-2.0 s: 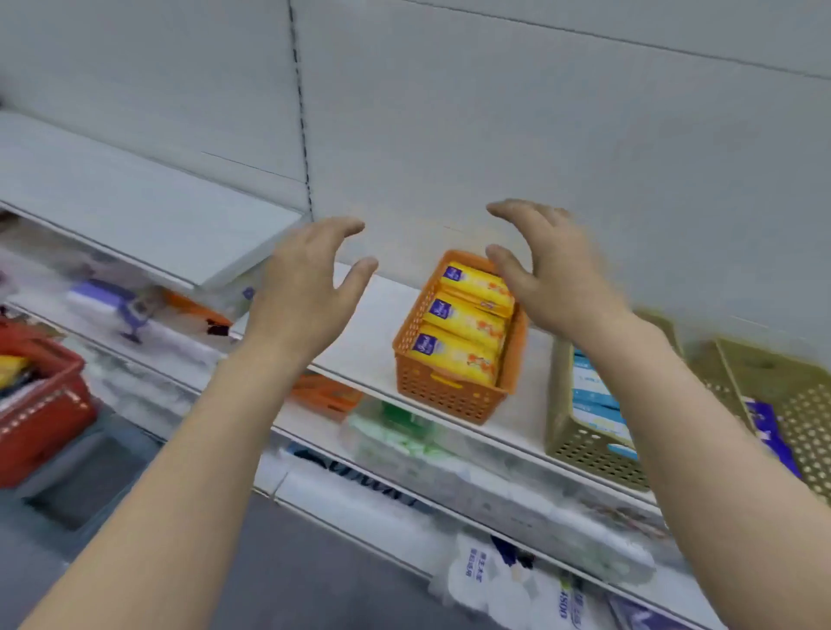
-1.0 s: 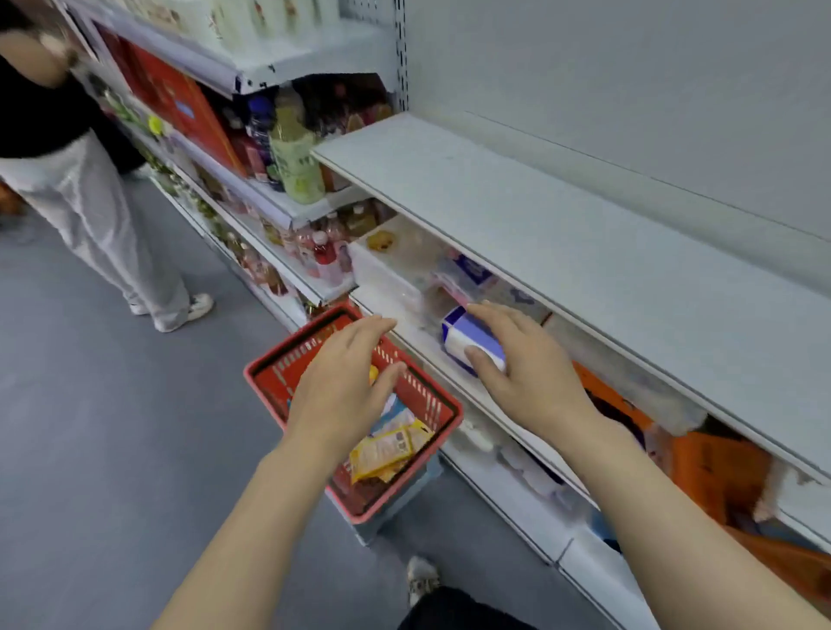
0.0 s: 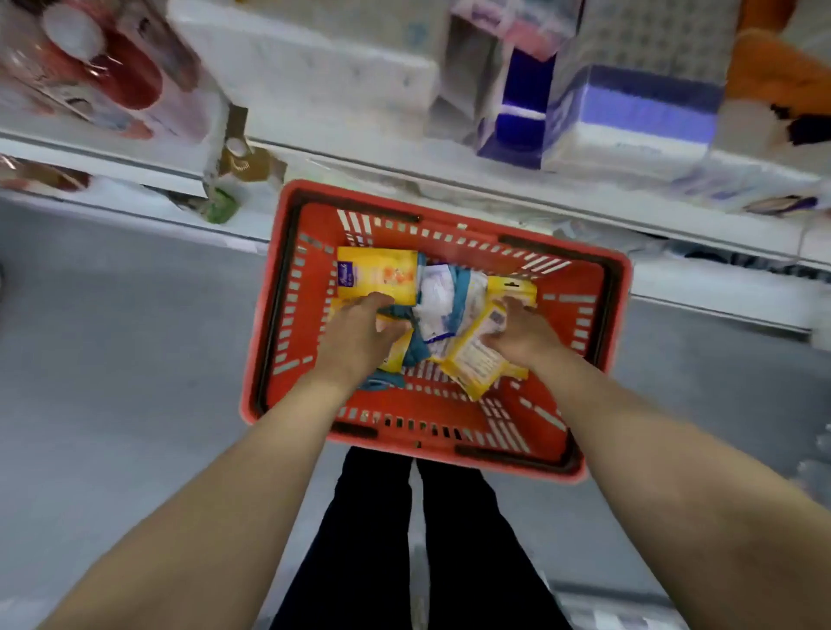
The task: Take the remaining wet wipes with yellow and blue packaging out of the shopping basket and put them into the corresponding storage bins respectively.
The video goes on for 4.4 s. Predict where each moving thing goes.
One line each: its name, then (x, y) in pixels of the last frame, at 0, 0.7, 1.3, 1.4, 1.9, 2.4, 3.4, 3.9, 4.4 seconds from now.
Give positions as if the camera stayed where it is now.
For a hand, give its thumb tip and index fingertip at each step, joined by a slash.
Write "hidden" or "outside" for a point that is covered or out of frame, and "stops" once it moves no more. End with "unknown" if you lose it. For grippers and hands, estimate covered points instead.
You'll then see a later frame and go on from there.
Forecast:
yellow wet wipes pack: (478, 351) (424, 344) (399, 350) (392, 350) (417, 278) (645, 263) hidden hidden hidden
yellow wet wipes pack: (512, 312) (505, 327) (488, 335) (483, 328) (481, 287) (594, 315) outside outside outside
left hand: (408, 324)/(392, 304) (421, 331)/(402, 334) (395, 343)/(374, 341) (390, 344)/(369, 342) (435, 332)/(401, 294) (620, 329)/(608, 240) unknown
right hand: (479, 335)/(504, 299) (492, 311)/(520, 301) (488, 331)/(521, 313) (487, 323)/(524, 306) (462, 300)/(514, 266) (647, 246)/(637, 212) unknown

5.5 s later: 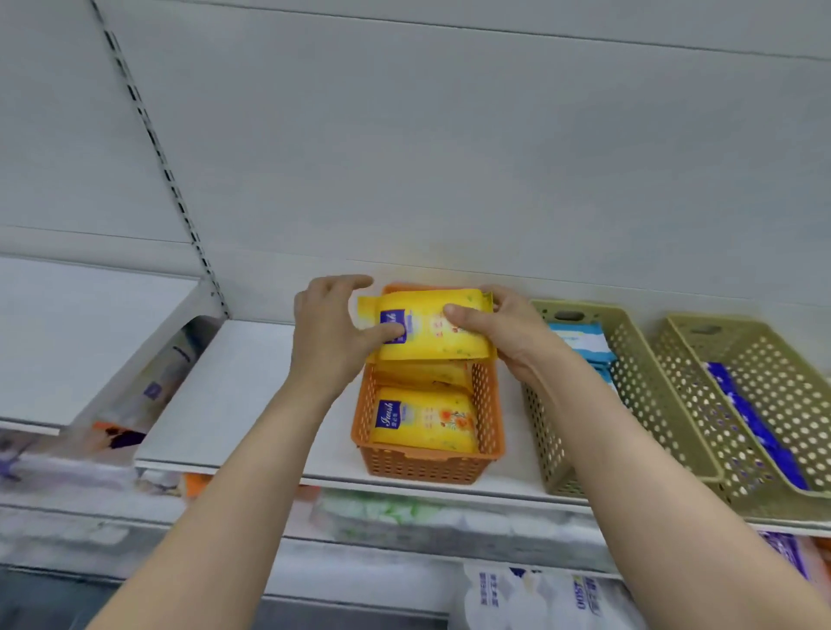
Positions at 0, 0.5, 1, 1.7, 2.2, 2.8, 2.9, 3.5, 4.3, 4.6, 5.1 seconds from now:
yellow wet wipes pack: (428, 325) (429, 386) (419, 416) (412, 414) stops
left hand: (399, 326)/(373, 285) (393, 367)/(377, 337) (382, 394)/(376, 372) (386, 371)/(373, 338) (381, 372)/(372, 341) (253, 375)/(227, 320) (190, 424)/(160, 363) outside outside outside outside
right hand: (441, 312)/(455, 295) (437, 374)/(454, 355) (425, 398)/(447, 377) (398, 370)/(415, 335) (394, 372)/(408, 337) (393, 316)/(389, 267) (358, 346)/(351, 288) outside outside outside outside

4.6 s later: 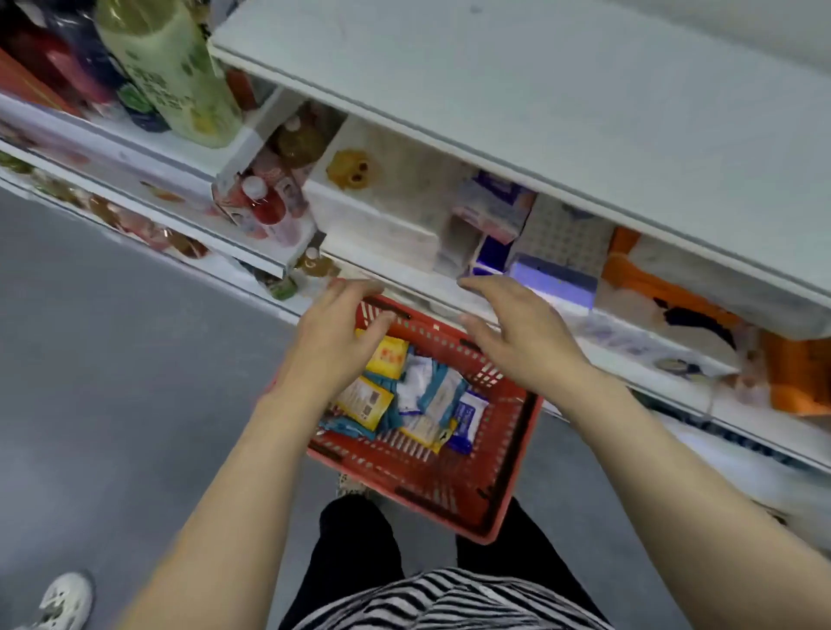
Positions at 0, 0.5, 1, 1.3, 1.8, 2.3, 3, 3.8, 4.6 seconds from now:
teal and white wet wipes pack: (441, 394) (441, 394) (422, 384) (420, 383) (419, 390) (452, 396) outside outside outside
blue and white alcohol wipes pack: (414, 384) (414, 384) (414, 384) (415, 393) (392, 379) (400, 376) outside outside outside
left hand: (386, 313)/(377, 289) (385, 385)/(382, 371) (389, 390)/(384, 385) (389, 381)/(383, 381) (394, 390)/(397, 380) (403, 371)/(404, 362) outside outside outside
right hand: (464, 315)/(461, 283) (440, 402)/(444, 413) (418, 393)/(441, 390) (408, 385)/(423, 388) (409, 394)/(418, 387) (444, 400)/(464, 392) outside outside outside

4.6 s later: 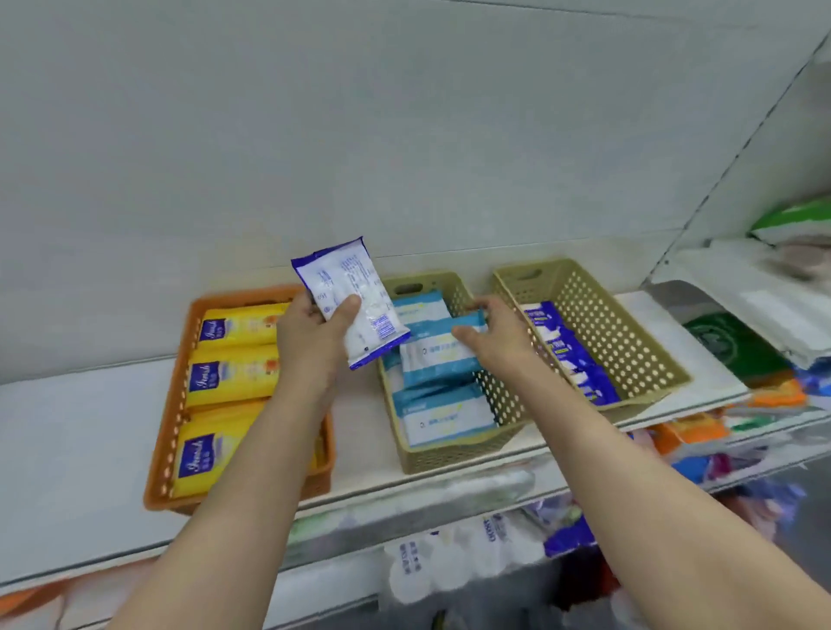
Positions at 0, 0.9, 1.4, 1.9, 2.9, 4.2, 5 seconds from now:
teal and white wet wipes pack: (439, 349) (429, 367) stops
blue and white alcohol wipes pack: (351, 303) (392, 298) (394, 301) (492, 270) (574, 354) (543, 354) hidden
left hand: (353, 301)/(342, 289) (351, 259)/(364, 289) (378, 298)/(360, 281) (471, 268)/(467, 259) (533, 313)/(542, 308) (535, 311)/(525, 305) (312, 386)/(261, 332)
right hand: (454, 326)/(465, 308) (405, 303)/(401, 292) (412, 288)/(416, 268) (500, 257)/(520, 226) (561, 334)/(565, 327) (528, 323)/(522, 302) (441, 289)/(422, 251)

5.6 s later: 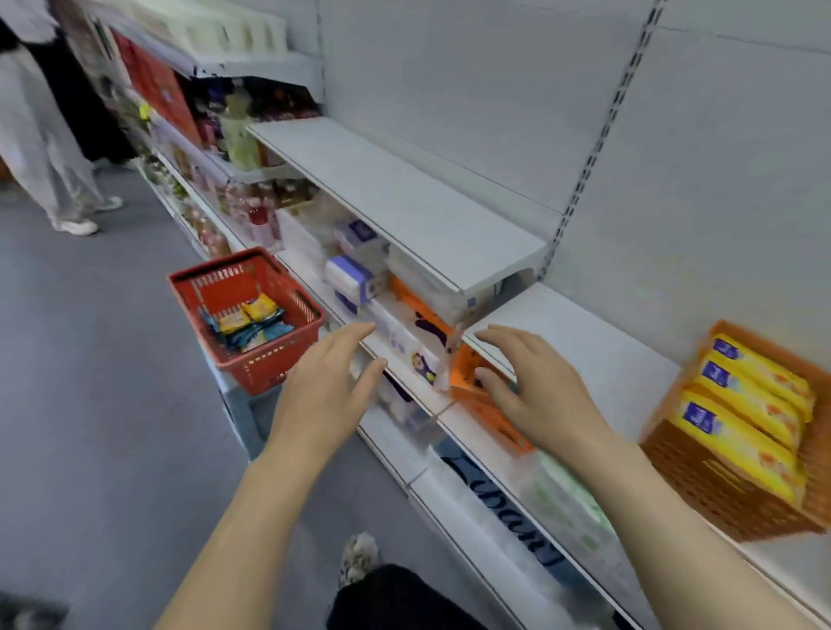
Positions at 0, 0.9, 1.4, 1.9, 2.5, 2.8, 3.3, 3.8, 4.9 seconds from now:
teal and white wet wipes pack: hidden (280, 331) (280, 331) (280, 329) (272, 335) (249, 319) (243, 307) (243, 309) (229, 283)
yellow wet wipes pack: hidden (252, 346) (252, 346) (252, 346) (252, 346) (252, 346) (266, 328) (250, 310) (231, 286)
blue and white alcohol wipes pack: hidden (295, 367) (295, 367) (295, 367) (295, 367) (295, 367) (295, 367) (288, 366) (274, 329)
left hand: (382, 360)/(374, 324) (228, 229)/(234, 221) (231, 293)/(236, 293) (235, 308)/(242, 308) (256, 306)/(256, 313) (252, 310)/(250, 314) (247, 301)/(246, 301) (252, 312)/(252, 316) (236, 288)/(239, 289)
right hand: (481, 370)/(475, 336) (273, 239)/(282, 232) (252, 313)/(262, 324) (264, 319)/(290, 325) (271, 323)/(282, 330) (269, 331)/(279, 343) (274, 333)/(274, 339) (275, 335)/(287, 350) (273, 314)/(274, 315)

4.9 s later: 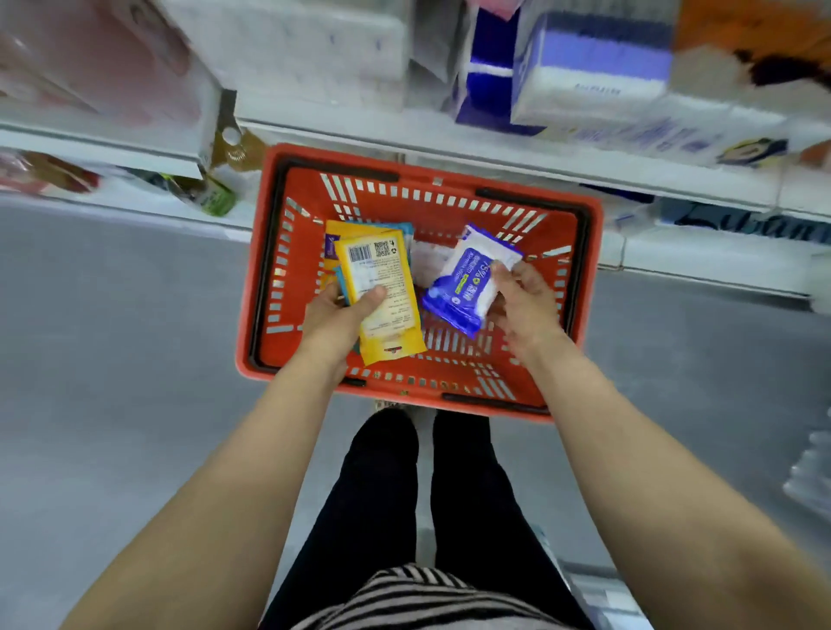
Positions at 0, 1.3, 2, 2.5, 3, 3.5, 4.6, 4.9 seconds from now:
teal and white wet wipes pack: (343, 283) outside hidden hidden outside outside hidden hidden
yellow wet wipes pack: (380, 295) outside hidden hidden outside outside hidden hidden
blue and white alcohol wipes pack: (471, 279) outside hidden outside outside outside stops
left hand: (384, 288)/(373, 279) outside unknown
right hand: (489, 270)/(492, 270) outside unknown

